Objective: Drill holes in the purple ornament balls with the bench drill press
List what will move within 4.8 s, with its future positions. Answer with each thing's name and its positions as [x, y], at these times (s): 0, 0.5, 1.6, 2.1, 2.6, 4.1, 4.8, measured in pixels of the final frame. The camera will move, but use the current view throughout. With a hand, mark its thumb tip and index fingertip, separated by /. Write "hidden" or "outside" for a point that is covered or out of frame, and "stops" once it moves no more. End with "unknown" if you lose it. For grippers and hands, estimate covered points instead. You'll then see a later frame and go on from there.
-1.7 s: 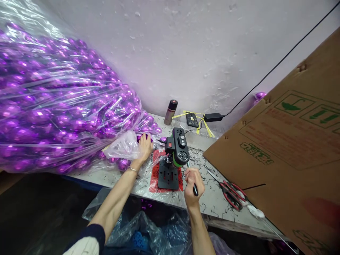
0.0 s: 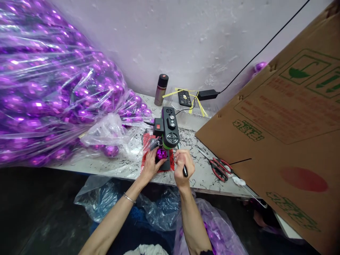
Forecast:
drill press lever with black grip: [185, 171] [181, 174] [190, 165] [186, 170] [185, 170] [188, 169] [181, 173]
purple ornament ball: [161, 154] [161, 153] [160, 156] [138, 212] hidden hidden hidden
purple ornament ball: hidden hidden hidden hidden [130, 137] [162, 153] [161, 153]

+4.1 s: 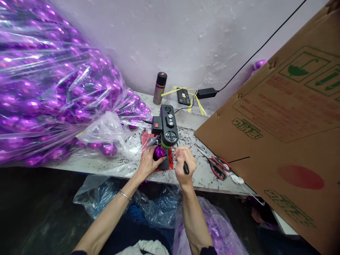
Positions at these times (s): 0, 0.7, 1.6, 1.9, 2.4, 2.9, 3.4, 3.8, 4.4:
drill press lever with black grip: [186, 168] [180, 172] [176, 172] [188, 162] [184, 168] [184, 169] [188, 164] [188, 165] [179, 173]
purple ornament ball: [160, 152] [160, 152] [158, 153] [157, 156] [141, 213] hidden hidden hidden hidden
purple ornament ball: hidden hidden hidden hidden [133, 125] [137, 133] [159, 152] stops
left hand: [164, 157]/[159, 146] [163, 159]/[159, 147] [163, 158]/[159, 147] [162, 162]/[159, 149] [138, 128]/[135, 123] [138, 133]/[135, 128] [161, 158]/[156, 148] stops
right hand: [180, 152]/[174, 161] [177, 158]/[171, 165] [174, 161]/[169, 166] [182, 149]/[177, 161] [179, 153]/[173, 162] [179, 153]/[173, 164] [182, 147]/[177, 160] [181, 149]/[175, 160] [176, 160]/[169, 164]

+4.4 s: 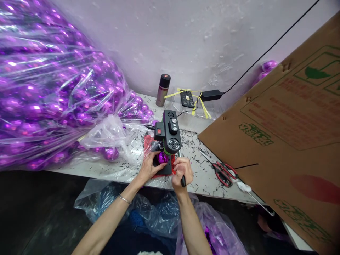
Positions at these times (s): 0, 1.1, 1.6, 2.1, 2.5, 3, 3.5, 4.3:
drill press lever with black grip: [183, 181] [193, 173] [189, 177] [189, 177] [194, 170] [193, 174] [192, 174] [183, 180]
purple ornament ball: [163, 158] [159, 170] hidden hidden hidden hidden hidden hidden
purple ornament ball: hidden hidden [151, 123] [146, 140] [143, 154] [162, 159] stops
left hand: [165, 163]/[161, 152] [161, 179]/[158, 165] [151, 159]/[152, 164] unknown
right hand: [180, 167]/[173, 171] [188, 155]/[182, 168] [186, 160]/[178, 170] [185, 161]/[178, 171] [188, 153]/[182, 167] [187, 155]/[180, 167] [186, 156]/[180, 168] [180, 167]/[174, 171]

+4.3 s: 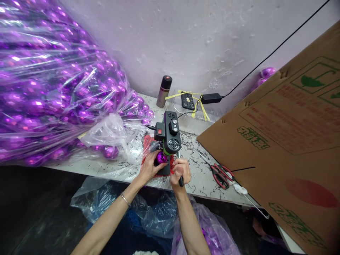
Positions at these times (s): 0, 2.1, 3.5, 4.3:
drill press lever with black grip: [181, 181] [187, 177] [189, 177] [180, 181]
purple ornament ball: [162, 158] [141, 205] stops
purple ornament ball: hidden [143, 133] [162, 157] [160, 158]
left hand: [165, 162]/[161, 151] [148, 132]/[146, 127] [166, 164]/[161, 150] [166, 163]/[161, 150]
right hand: [179, 168]/[172, 172] [183, 160]/[176, 171] [184, 160]/[177, 170] [179, 168]/[172, 172]

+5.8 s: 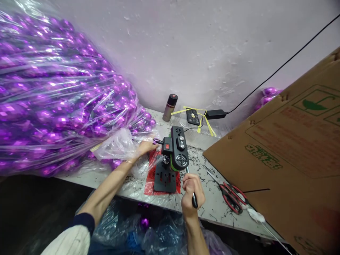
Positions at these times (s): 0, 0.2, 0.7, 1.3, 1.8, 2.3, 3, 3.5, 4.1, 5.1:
drill press lever with black grip: [194, 200] [197, 198] [202, 193] [199, 196] [189, 201] [188, 200] [199, 192] [197, 196] [197, 197] [200, 194]
purple ornament ball: hidden [150, 155] [163, 174] [168, 172] [168, 173] [168, 172] [161, 187] hidden hidden hidden
purple ornament ball: hidden hidden [138, 144] [138, 144] [138, 144] [138, 144] [138, 144] [138, 144] [144, 150] [161, 171]
right hand: [190, 181]/[183, 192] [193, 177]/[185, 188] [195, 172]/[188, 187] [192, 176]/[185, 186] [187, 186]/[178, 189] [186, 186]/[178, 189] [191, 174]/[186, 180] [191, 182]/[184, 187] [192, 181]/[184, 190] [194, 174]/[186, 184]

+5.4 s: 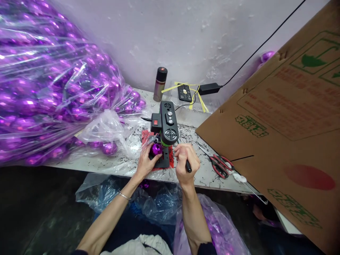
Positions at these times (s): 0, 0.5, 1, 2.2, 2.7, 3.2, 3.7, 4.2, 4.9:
drill press lever with black grip: [188, 166] [185, 170] [180, 173] [189, 165] [184, 171] [183, 171] [190, 163] [188, 166] [184, 170]
purple ornament ball: [157, 149] [161, 151] [160, 152] [158, 153] [138, 202] hidden hidden hidden hidden
left hand: [160, 153]/[153, 142] [164, 157]/[159, 145] [163, 158]/[159, 147] [162, 159]/[159, 148] [140, 127]/[141, 126] unknown
right hand: [182, 150]/[174, 158] [180, 155]/[172, 161] [178, 161]/[170, 165] [184, 151]/[176, 162] [180, 155]/[172, 164] [180, 156]/[172, 164] [185, 146]/[177, 160] [184, 150]/[175, 161] [180, 155]/[172, 162]

